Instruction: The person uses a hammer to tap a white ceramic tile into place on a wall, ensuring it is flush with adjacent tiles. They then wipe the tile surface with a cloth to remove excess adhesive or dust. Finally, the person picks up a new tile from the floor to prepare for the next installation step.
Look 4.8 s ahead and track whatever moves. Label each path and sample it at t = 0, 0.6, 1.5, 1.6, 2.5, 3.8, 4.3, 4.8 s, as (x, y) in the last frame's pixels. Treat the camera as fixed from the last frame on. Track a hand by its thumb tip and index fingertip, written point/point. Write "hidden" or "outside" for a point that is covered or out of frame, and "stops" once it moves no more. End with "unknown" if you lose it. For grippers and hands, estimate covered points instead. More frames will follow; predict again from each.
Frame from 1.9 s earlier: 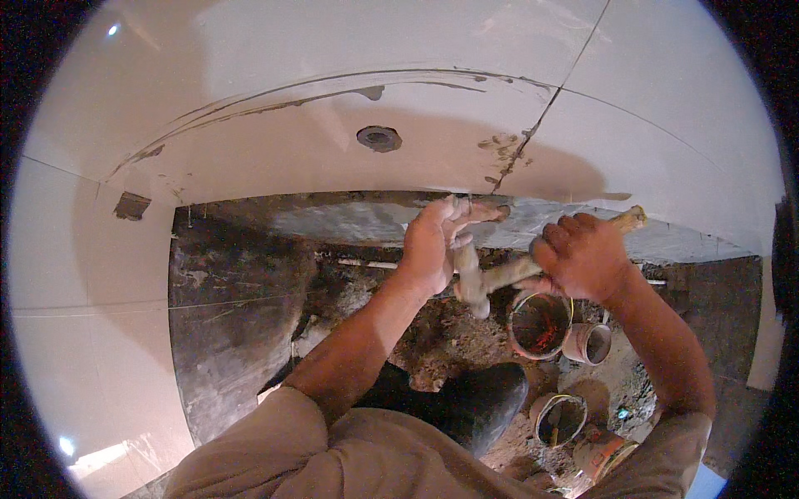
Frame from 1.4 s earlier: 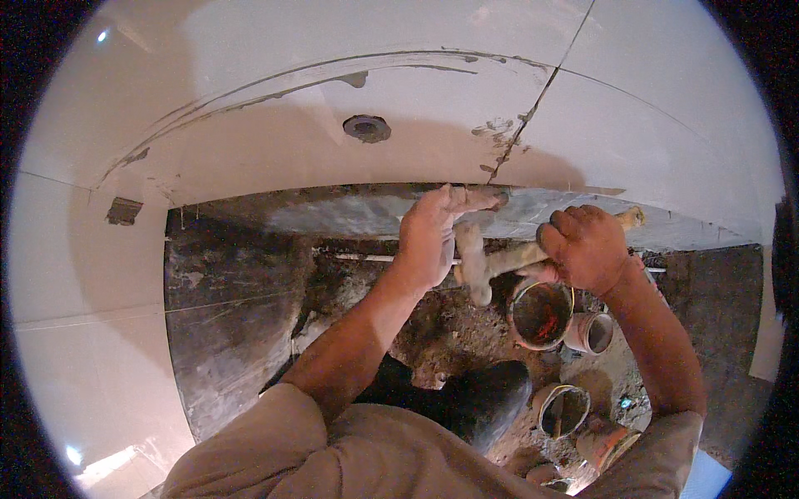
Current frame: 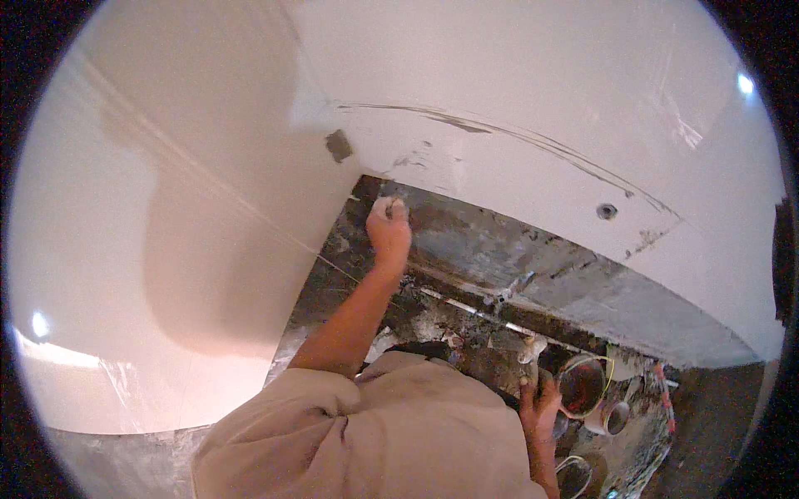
wooden-handled hammer: (531, 359) (553, 335) (606, 326) (609, 327) (605, 325) (606, 326) (608, 323) (604, 330)
left hand: (401, 205)/(392, 198) (362, 148)/(337, 140) (378, 132)/(388, 140) (373, 132)/(381, 142) (378, 133)/(384, 147) (400, 139)/(395, 148) (407, 141)/(404, 152) (480, 185)/(432, 156)
right hand: (527, 379)/(536, 372) (549, 357)/(555, 325) (599, 357)/(608, 350) (608, 360)/(615, 352) (598, 351)/(605, 350) (600, 353)/(609, 352) (598, 356)/(612, 354) (576, 361)/(593, 363)

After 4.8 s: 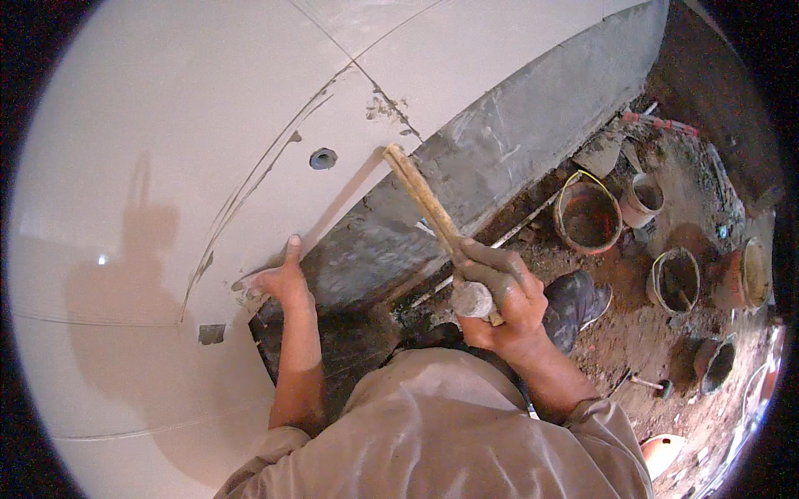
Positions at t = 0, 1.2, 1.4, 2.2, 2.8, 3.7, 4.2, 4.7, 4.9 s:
wooden-handled hammer: (443, 228) (443, 223) (433, 214) (385, 264) (488, 300) (485, 304) (461, 314) (425, 280) (411, 232)
left hand: (295, 242)/(259, 265) (298, 241)/(263, 263) (299, 236)/(272, 259) (289, 286)/(280, 289) (344, 170)/(346, 194) (283, 227)/(239, 220) (236, 267)/(199, 288) (238, 235)/(190, 289) (241, 217)/(185, 276)
right hand: (461, 282)/(469, 269) (459, 278)/(469, 263) (451, 280)/(464, 264) (430, 292)/(431, 263) (514, 319)/(521, 306) (509, 317)/(518, 308) (491, 324)/(493, 305) (459, 310)/(463, 282) (462, 290)/(469, 262)

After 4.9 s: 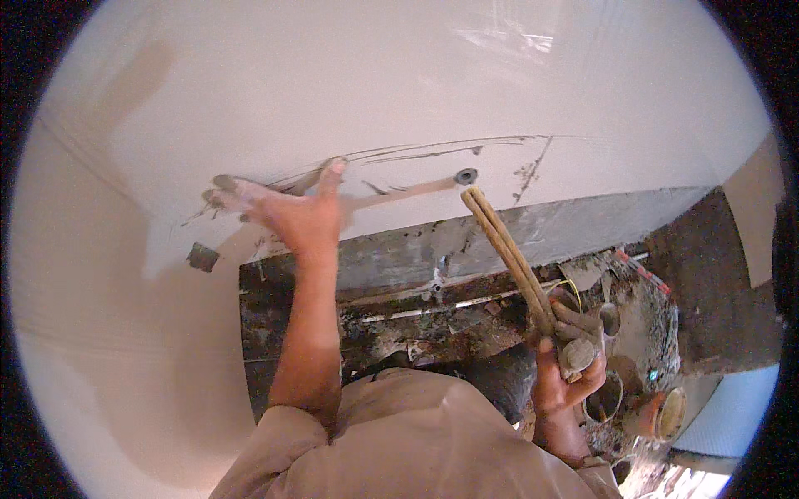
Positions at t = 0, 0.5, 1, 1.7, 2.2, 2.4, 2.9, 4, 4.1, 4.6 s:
wooden-handled hammer: (526, 281) (454, 311) (395, 319) (285, 350) (271, 329) (266, 346) (266, 333) (430, 302) (431, 301) (448, 296)
left hand: (336, 165)/(227, 181) (304, 236)/(250, 238) (258, 292)/(247, 290) (213, 242)/(201, 248) (215, 235)/(202, 243) (213, 236)/(202, 243) (215, 234)/(203, 240) (392, 211)/(370, 157) (397, 208)/(379, 155) (425, 181)/(438, 145)
right hand: (545, 336)/(561, 319) (494, 343)/(497, 310) (401, 410)/(384, 353) (334, 423)/(317, 407) (290, 399)/(280, 383) (295, 410)/(284, 395) (286, 402)/(277, 388) (403, 393)/(401, 369) (403, 392)/(403, 368) (411, 381)/(414, 356)

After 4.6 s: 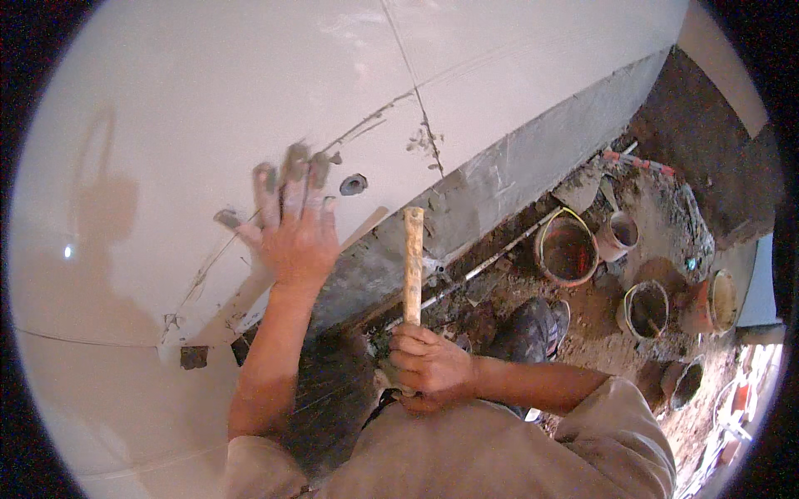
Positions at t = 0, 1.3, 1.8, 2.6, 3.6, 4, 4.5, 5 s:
wooden-handled hammer: (412, 302) (408, 279) (459, 293) (424, 312) (479, 304) (548, 346) (592, 372) (614, 385)
left hand: (327, 205)/(316, 166) (321, 212)/(308, 183) (280, 260)/(235, 248) (199, 326)/(180, 333) (270, 333)/(257, 329) (380, 331)/(378, 326) (458, 256)/(450, 253) (530, 270)/(526, 259)
right hand: (407, 400)/(398, 376) (407, 386)/(386, 359) (431, 386)/(415, 354) (422, 397)/(401, 372) (450, 354)/(450, 318) (597, 297)/(591, 312) (620, 360)/(608, 380) (595, 353)/(595, 366)

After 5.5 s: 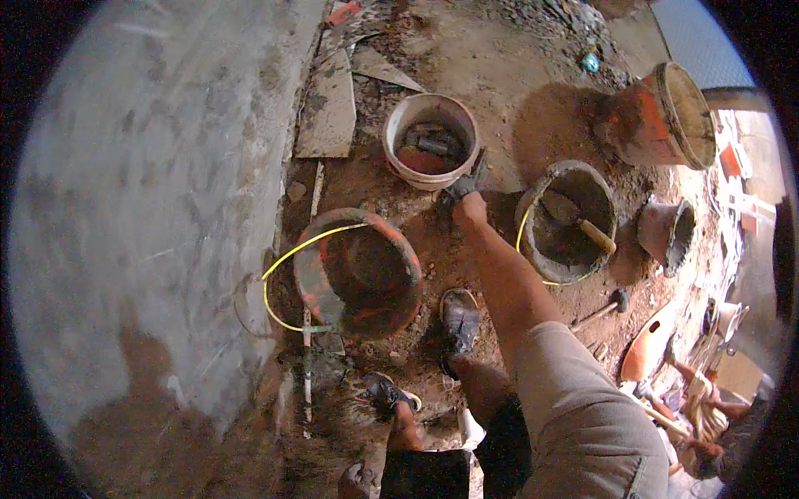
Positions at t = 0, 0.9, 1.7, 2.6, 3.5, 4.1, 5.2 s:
dirty gray cloth: (464, 186) hidden outside hidden hidden hidden outside
left hand: (366, 471)/(363, 466) outside outside unknown

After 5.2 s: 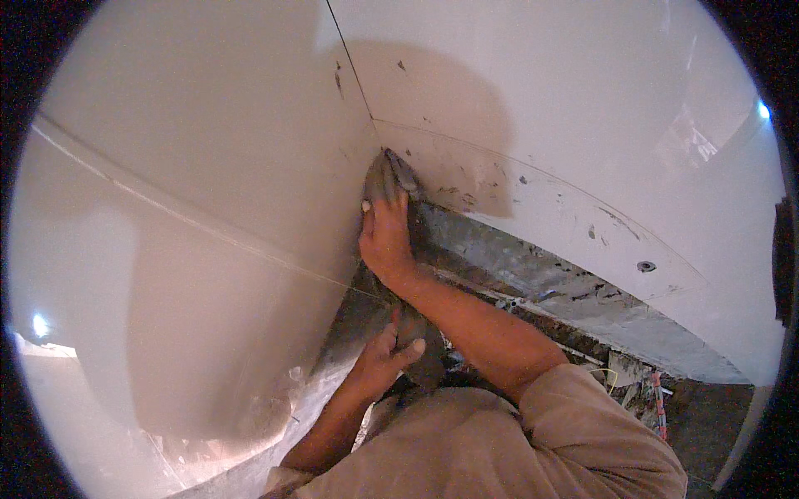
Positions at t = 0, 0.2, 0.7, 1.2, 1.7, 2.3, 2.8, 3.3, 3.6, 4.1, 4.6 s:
dirty gray cloth: (396, 243) (415, 291) (483, 249) (419, 158) (501, 221) (644, 240) (672, 259) (632, 284) (638, 285) (640, 279) (512, 239)
left hand: (421, 344)/(416, 327) (433, 340)/(423, 322) (448, 274)/(472, 253) (423, 346)/(424, 336) (412, 344)/(409, 335) (424, 331)/(423, 324) (439, 317)/(437, 309) (439, 320)/(433, 311) (424, 331)/(421, 325) (425, 326)/(421, 317) (425, 326)/(423, 317)
right hand: (367, 209)/(370, 181) (388, 219)/(393, 217) (481, 252)/(500, 208) (444, 192)/(415, 181) (511, 237)/(490, 222) (630, 250)/(641, 234) (645, 261)/(668, 251) (619, 282)/(647, 283) (625, 280)/(653, 281) (623, 272)/(650, 270) (505, 263)/(494, 245)

